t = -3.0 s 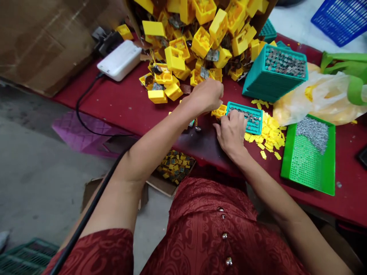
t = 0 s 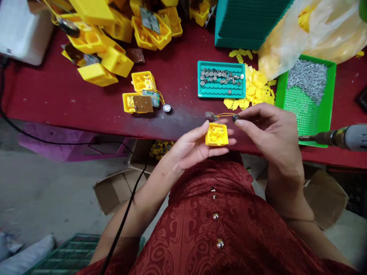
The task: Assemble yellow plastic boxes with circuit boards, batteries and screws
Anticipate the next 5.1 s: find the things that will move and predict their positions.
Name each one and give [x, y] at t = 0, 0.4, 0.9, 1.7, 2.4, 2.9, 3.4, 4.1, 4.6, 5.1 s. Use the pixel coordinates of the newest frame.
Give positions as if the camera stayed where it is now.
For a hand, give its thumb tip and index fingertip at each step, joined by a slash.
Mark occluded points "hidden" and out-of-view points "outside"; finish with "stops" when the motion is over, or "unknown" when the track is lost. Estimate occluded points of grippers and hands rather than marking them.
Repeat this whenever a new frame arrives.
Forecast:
yellow plastic box: [217, 134] [214, 132] [213, 130] [215, 145] [204, 141] [200, 144] [204, 138] [204, 134] stops
circuit board with wired buzzer: [212, 117] [202, 112] [205, 113] [216, 117] [216, 120] [206, 155] [205, 151] [205, 143] [202, 136] [204, 135]
left hand: [213, 120]/[228, 123] [216, 124]/[223, 115] [219, 124]/[223, 116] [230, 154]/[230, 133] [217, 133]/[212, 129] [203, 142]/[209, 131] [211, 143]/[212, 128] [204, 138]/[212, 122] [209, 143]/[208, 121] [210, 132]/[209, 121]
right hand: [235, 122]/[235, 119] [221, 135]/[217, 133] [216, 138]/[220, 132] [225, 114]/[215, 115] [219, 124]/[215, 122] [215, 155]/[203, 160] [212, 150]/[211, 153] [214, 141]/[211, 145] [213, 133]/[206, 136] [214, 132]/[208, 131]

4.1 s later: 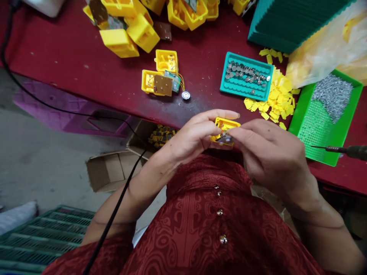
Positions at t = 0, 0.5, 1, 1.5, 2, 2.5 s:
yellow plastic box: [225, 130] [224, 129] [225, 129] [230, 122] [250, 128] [264, 132]
circuit board with wired buzzer: [225, 139] [223, 131] [226, 130] [230, 122] [250, 128] [264, 132]
grey electric screwdriver: [357, 153] hidden hidden hidden outside outside
left hand: [226, 133]/[235, 118] [230, 139]/[230, 117] [234, 129]/[232, 117] [236, 122]/[234, 112] [264, 131]/[254, 117] [277, 135]/[265, 123]
right hand: [237, 138]/[230, 142] [236, 130]/[226, 132] [238, 129]/[231, 127] unknown

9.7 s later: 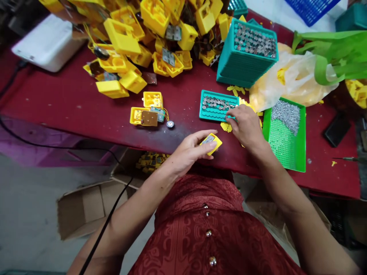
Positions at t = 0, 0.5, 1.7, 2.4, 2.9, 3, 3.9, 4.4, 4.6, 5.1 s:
yellow plastic box: [211, 144] [198, 131] [198, 134] [199, 134] [197, 134] [197, 134] [202, 134] [204, 135] [208, 136] [211, 140]
silver button battery: hidden hidden [204, 127] [198, 130] [195, 132] [195, 131] hidden hidden [205, 132] [208, 136]
silver button battery: hidden hidden hidden hidden hidden hidden [203, 130] [204, 133] [209, 133] [211, 137]
left hand: [221, 142]/[219, 133] [197, 124]/[202, 125] [199, 128]/[203, 128] [201, 130]/[204, 125] [200, 131]/[200, 125] [200, 131]/[200, 126] [210, 136]/[205, 126] [209, 141]/[206, 127] [212, 140]/[210, 129] [216, 144]/[216, 135]
right hand: [229, 117]/[224, 118] [210, 106]/[207, 109] [200, 125]/[202, 129] [199, 132]/[208, 132] [212, 107]/[210, 107] [211, 108]/[208, 109] [204, 129]/[205, 131] [202, 133]/[216, 132] [216, 120]/[225, 131] [219, 138]/[219, 140]

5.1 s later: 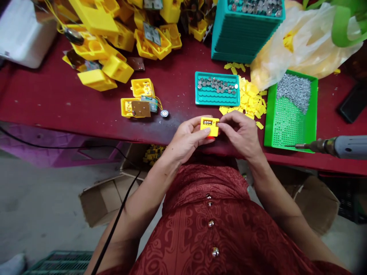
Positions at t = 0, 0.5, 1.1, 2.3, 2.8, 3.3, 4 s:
yellow plastic box: [209, 127] [201, 121] [208, 124] [208, 134] [225, 131] [234, 132] [239, 132]
grey electric screwdriver: [347, 147] [347, 147] [347, 147] [347, 147] [347, 147] outside outside
small yellow battery cover: hidden [222, 110] [210, 123] [209, 132] [225, 129] [234, 130] [239, 130]
silver button battery: [206, 123] [197, 118] hidden hidden hidden hidden hidden
silver button battery: [209, 123] [201, 118] hidden hidden hidden hidden hidden
left hand: [214, 130]/[214, 121] [209, 126]/[206, 115] [215, 128]/[208, 111] [218, 139]/[213, 125] [236, 136]/[226, 121] [246, 139]/[233, 122] [252, 138]/[239, 123]
right hand: [218, 124]/[219, 126] [225, 112]/[224, 113] [215, 122]/[214, 120] [208, 131]/[210, 130] [254, 136]/[257, 142] unknown

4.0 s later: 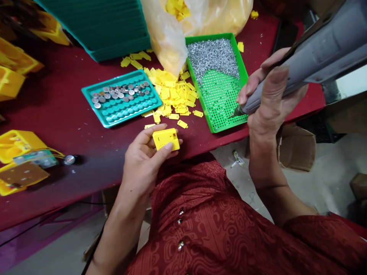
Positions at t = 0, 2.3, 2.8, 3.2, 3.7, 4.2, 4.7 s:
yellow plastic box: [166, 141] [190, 157] [153, 189] hidden hidden hidden hidden
grey electric screwdriver: [310, 65] hidden hidden hidden hidden hidden [245, 117]
yellow plastic box: [11, 180] [11, 180] [11, 180] [11, 180] [23, 184] [34, 177] [98, 169]
circuit board with wired buzzer: [24, 175] [24, 175] [24, 175] [24, 175] [42, 171] [65, 169] [114, 175]
left hand: [180, 142]/[165, 128] [196, 155]/[197, 156] [153, 197]/[162, 186] [23, 205]/[44, 199] [45, 188]/[12, 177] [60, 184]/[31, 159] [101, 166]/[112, 149]

